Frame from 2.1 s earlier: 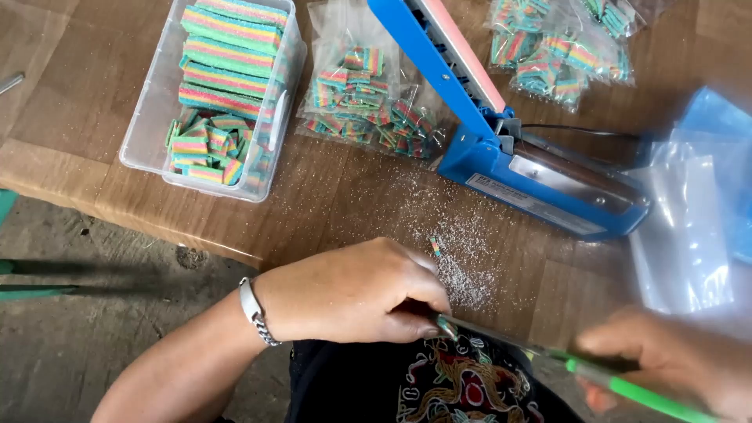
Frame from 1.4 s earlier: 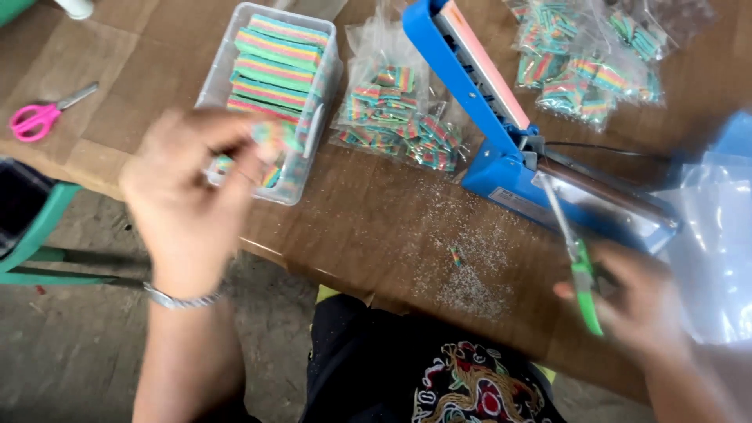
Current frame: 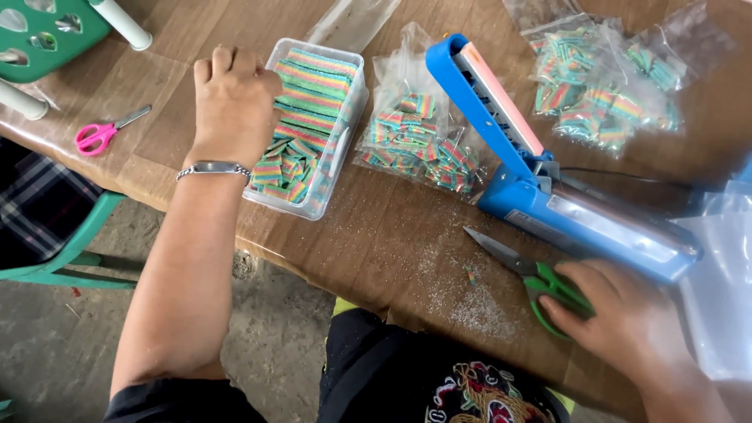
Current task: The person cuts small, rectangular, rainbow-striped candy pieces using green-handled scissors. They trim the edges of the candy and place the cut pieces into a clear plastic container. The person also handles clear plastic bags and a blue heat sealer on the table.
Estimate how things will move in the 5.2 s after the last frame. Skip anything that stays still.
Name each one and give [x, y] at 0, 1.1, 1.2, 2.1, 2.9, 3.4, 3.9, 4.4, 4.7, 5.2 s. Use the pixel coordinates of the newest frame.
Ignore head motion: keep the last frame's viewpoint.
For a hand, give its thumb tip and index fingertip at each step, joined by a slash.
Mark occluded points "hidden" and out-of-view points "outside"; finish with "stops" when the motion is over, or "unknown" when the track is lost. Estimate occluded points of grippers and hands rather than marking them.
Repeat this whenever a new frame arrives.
rainbow candy strip: hidden [367, 125] [404, 154] [487, 246] [494, 247] [495, 241] [494, 240] [486, 241] [509, 260] [501, 254]
left hand: [272, 114]/[266, 100] [320, 114]/[330, 101] [367, 148]/[377, 138] [474, 238]/[473, 218] [489, 244]/[491, 213] [484, 246]/[480, 221] [488, 252]/[490, 224] [466, 253]/[461, 233] [490, 278]/[491, 254] [495, 259]/[489, 236]
right hand: [547, 294]/[563, 270] [531, 310]/[532, 285] [514, 300]/[514, 267] [490, 244]/[490, 239] [496, 242]/[493, 242] [495, 252]/[491, 225] [504, 244]/[503, 227] [519, 236]/[528, 223] [513, 241]/[509, 225] [519, 245]/[505, 245]

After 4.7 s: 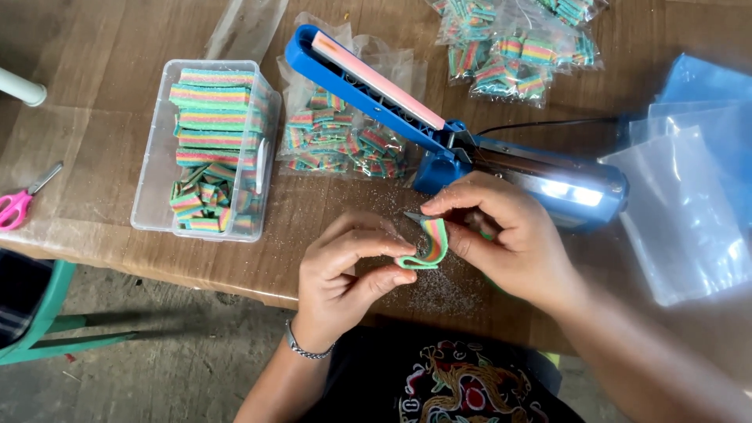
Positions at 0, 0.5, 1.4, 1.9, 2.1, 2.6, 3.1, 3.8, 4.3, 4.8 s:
green-handled scissors: [477, 247] [477, 247] [477, 247] [477, 247] [477, 247] [477, 247] [477, 247] [477, 247] [477, 247] [498, 257]
rainbow candy strip: [432, 250] [426, 245] [417, 236] [417, 242] [409, 245] [410, 251] [410, 255] [397, 243] [363, 227] [352, 215]
left hand: [410, 277]/[408, 250] [416, 253]/[405, 231] [416, 246]/[396, 222] [419, 260]/[411, 228] [413, 260]/[401, 232] [416, 268]/[398, 245] [415, 269]/[397, 252] [401, 254]/[390, 239] [353, 235]/[359, 223] [341, 220]/[351, 212]
right hand: [438, 226]/[429, 212] [446, 229]/[431, 232] [432, 246]/[412, 218] [434, 246]/[412, 209] [422, 264]/[408, 219] [426, 260]/[413, 240] [423, 256]/[413, 243] [427, 257]/[413, 213] [538, 290]/[518, 240] [533, 311]/[509, 283]

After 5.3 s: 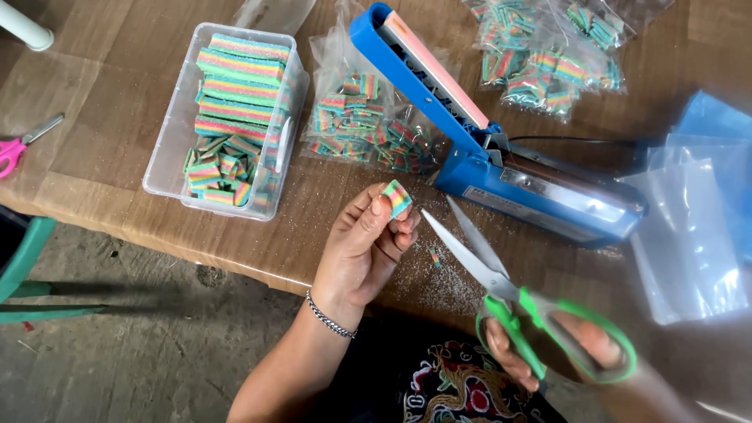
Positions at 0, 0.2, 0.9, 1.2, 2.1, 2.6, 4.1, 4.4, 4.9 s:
green-handled scissors: [510, 296] [500, 294] [487, 289] [485, 290] [502, 242] [511, 239] [525, 308] [526, 266] [495, 247]
rainbow candy strip: [396, 199] [402, 205] [415, 220] [415, 222] [454, 268] [444, 254] [432, 267] [403, 230] [203, 170]
left hand: [385, 204]/[394, 203] [389, 210]/[402, 204] [405, 227]/[411, 218] [406, 228]/[411, 221] [454, 293]/[440, 263] [443, 267]/[432, 253] [426, 278]/[425, 269] [400, 242]/[400, 231] [189, 171]/[189, 161]
right hand: [572, 327]/[510, 351] [576, 329]/[498, 351] [543, 327]/[479, 327] [517, 321]/[487, 331] [459, 283]/[474, 273] [467, 287]/[473, 260] [533, 334]/[546, 343] [551, 302]/[537, 305] [497, 286]/[524, 271]

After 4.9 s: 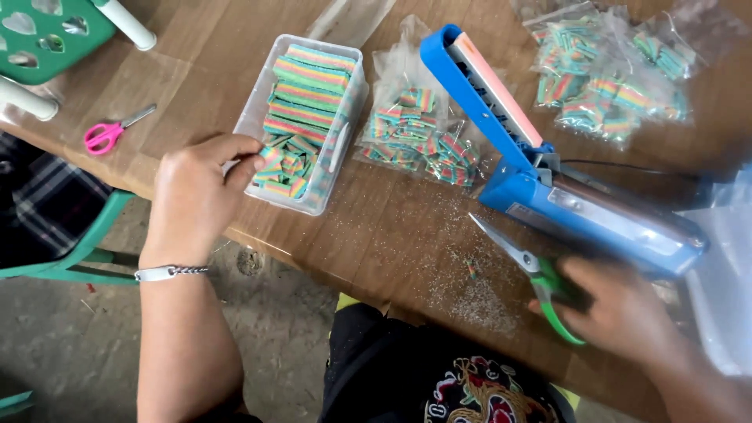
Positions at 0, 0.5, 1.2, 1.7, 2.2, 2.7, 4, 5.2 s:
rainbow candy strip: [269, 161] [282, 173] stops
rainbow candy strip: hidden hidden [301, 130] [302, 129] [301, 113] [489, 218] [498, 232] [495, 243]
left hand: [259, 160]/[260, 151] [238, 130]/[244, 100] [276, 125]/[282, 126] [279, 131]/[289, 112] [268, 111]/[268, 102] [479, 230]/[481, 210] [496, 259]/[495, 244] [492, 256]/[489, 230]
right hand: [534, 307]/[564, 296] [543, 302]/[557, 278] [539, 286]/[558, 269] [539, 284]/[557, 268] [545, 287]/[561, 266] [491, 253]/[460, 239] [502, 263]/[485, 240] [503, 261]/[518, 229]

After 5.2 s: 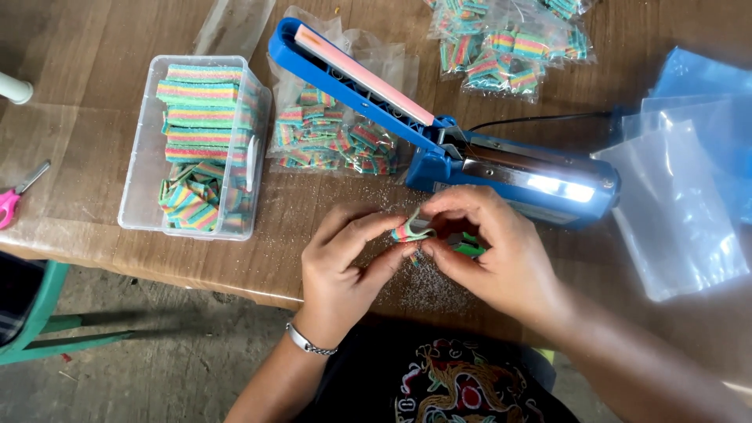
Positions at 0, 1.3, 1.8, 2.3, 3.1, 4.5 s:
rainbow candy strip: [411, 229] [416, 249] [415, 257] [417, 257] [409, 255] [409, 257]
left hand: [412, 243]/[399, 219] [412, 260]/[412, 238] [414, 269]/[405, 242] [403, 267]/[405, 247] [406, 264]/[401, 238] [402, 266]/[397, 241]
right hand: [426, 245]/[431, 209] [424, 260]/[421, 240] [425, 263]/[428, 246] [424, 269]/[415, 245] [431, 259]/[421, 247] [418, 262]/[417, 246]

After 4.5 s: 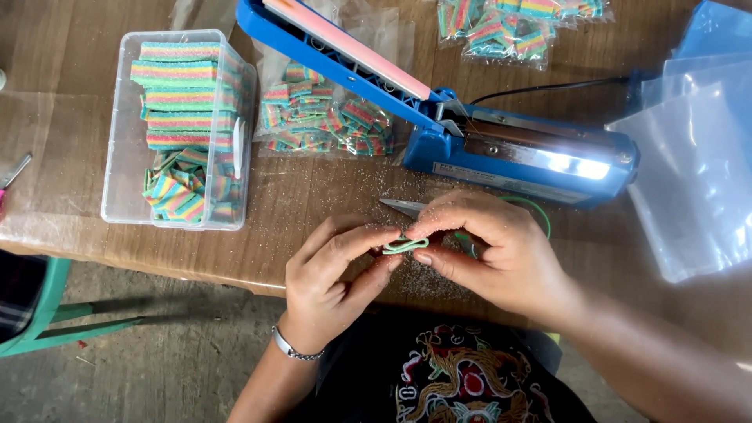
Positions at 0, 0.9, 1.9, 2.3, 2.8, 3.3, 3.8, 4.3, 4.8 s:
rainbow candy strip: [405, 246] [410, 256] [400, 252] [400, 254] [400, 255] [408, 255] [404, 258] [402, 263] [401, 264]
left hand: [398, 255]/[392, 230] [401, 260]/[392, 241] [395, 262]/[385, 242] [399, 263]/[385, 247] [394, 266]/[382, 248] [398, 268]/[387, 256] [400, 270]/[387, 245] [401, 274]/[390, 252] [398, 276]/[393, 253]
right hand: [415, 250]/[413, 234] [415, 263]/[419, 250] [421, 254]/[413, 243] [418, 263]/[410, 247] [415, 265]/[409, 245] [414, 259]/[412, 245] [414, 267]/[418, 249] [413, 267]/[411, 254] [412, 273]/[414, 263]

